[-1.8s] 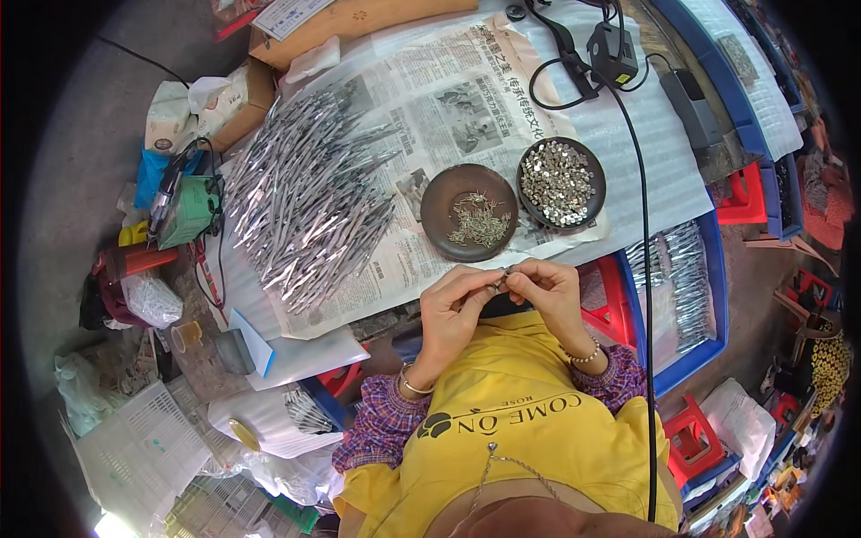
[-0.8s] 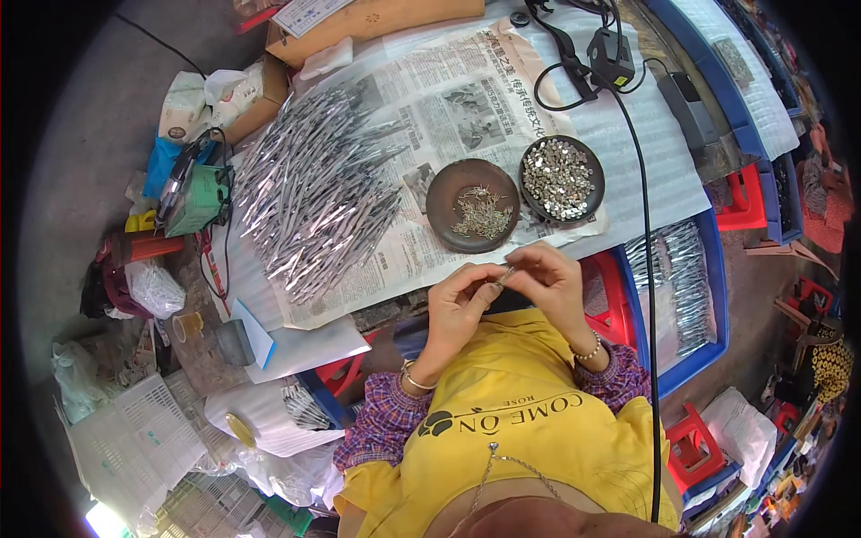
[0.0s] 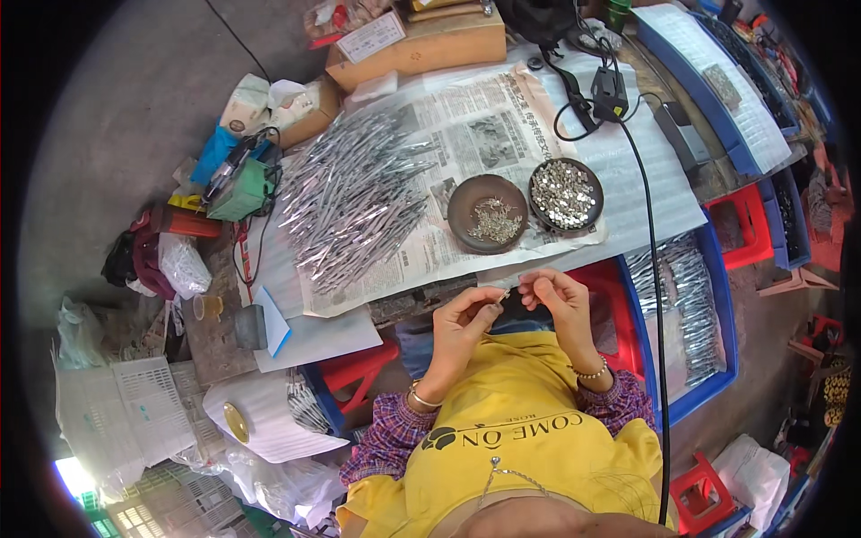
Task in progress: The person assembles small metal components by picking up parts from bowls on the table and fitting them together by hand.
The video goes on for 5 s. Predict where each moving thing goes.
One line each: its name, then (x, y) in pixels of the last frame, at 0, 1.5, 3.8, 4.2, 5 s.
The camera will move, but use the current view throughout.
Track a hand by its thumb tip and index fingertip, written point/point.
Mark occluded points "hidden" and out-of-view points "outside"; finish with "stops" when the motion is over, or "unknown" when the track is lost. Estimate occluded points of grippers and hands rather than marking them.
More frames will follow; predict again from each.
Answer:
slim metal tweezer piece: (509, 291) hidden (683, 320) hidden hidden
left hand: (496, 308)/(500, 294) (340, 325)/(341, 320) (495, 324)/(504, 310) (508, 329)/(517, 318) (405, 259)/(402, 251)
right hand: (539, 279)/(523, 279) (434, 376)/(423, 373) (688, 313)/(681, 311) (673, 334)/(667, 332) (538, 322)/(531, 316)

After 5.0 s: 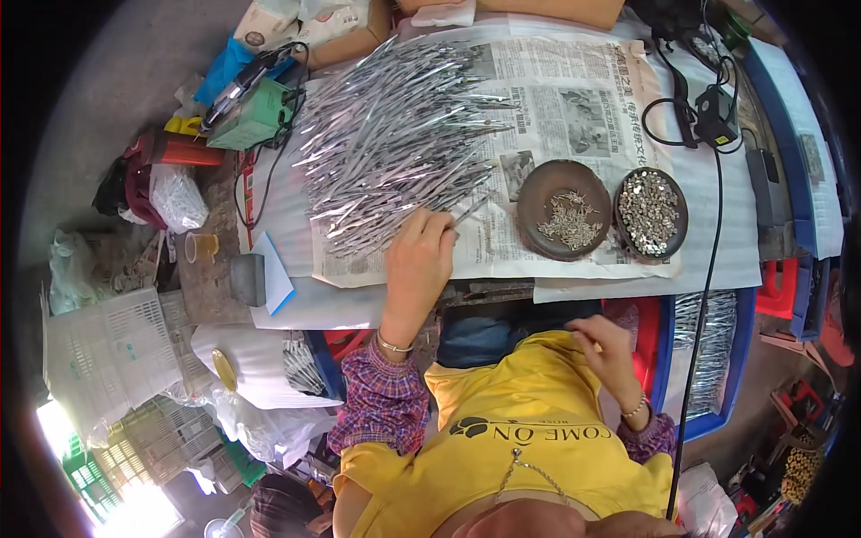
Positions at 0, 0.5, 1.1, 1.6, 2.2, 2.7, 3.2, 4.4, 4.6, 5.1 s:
slim metal tweezer piece: (465, 215) (476, 235) (572, 310) (582, 304) (576, 300) (575, 302) stops
tiny metal pin: hidden hidden hidden hidden hidden (557, 242) (552, 249) (561, 284) (563, 283) hidden
left hand: (452, 234)/(450, 223) (447, 254)/(447, 247) (531, 300)/(539, 289) (565, 231)/(579, 215) (558, 229)/(562, 223) (550, 240)/(549, 238) (544, 251)/(545, 243) (550, 289)/(550, 279) (555, 284)/(554, 278) (561, 295)/(558, 279)
right hand: (579, 335)/(574, 327) (534, 333)/(527, 315) (587, 302)/(575, 302) (593, 307)/(572, 305) (583, 314)/(564, 295) (580, 314)/(563, 295) (575, 316)/(565, 293) (569, 321)/(567, 291) (570, 316)/(569, 290) (573, 323)/(562, 298)

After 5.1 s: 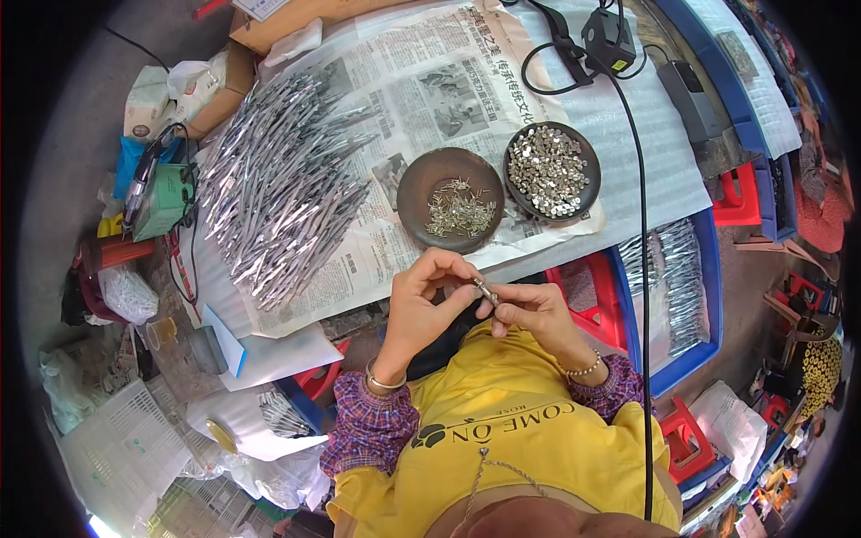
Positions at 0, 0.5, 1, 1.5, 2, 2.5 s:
slim metal tweezer piece: (486, 292) (483, 296) (480, 297) (445, 300) (453, 292) (461, 291)
left hand: (474, 288)/(464, 273) (473, 293)/(461, 282) (466, 292)/(466, 273) (445, 300)/(445, 292) (468, 294)/(462, 286) (476, 299)/(472, 276)
right hand: (499, 310)/(480, 288) (496, 312)/(480, 292) (497, 316)/(481, 293) (560, 234)/(556, 217) (571, 223)/(573, 210) (531, 268)/(536, 263)

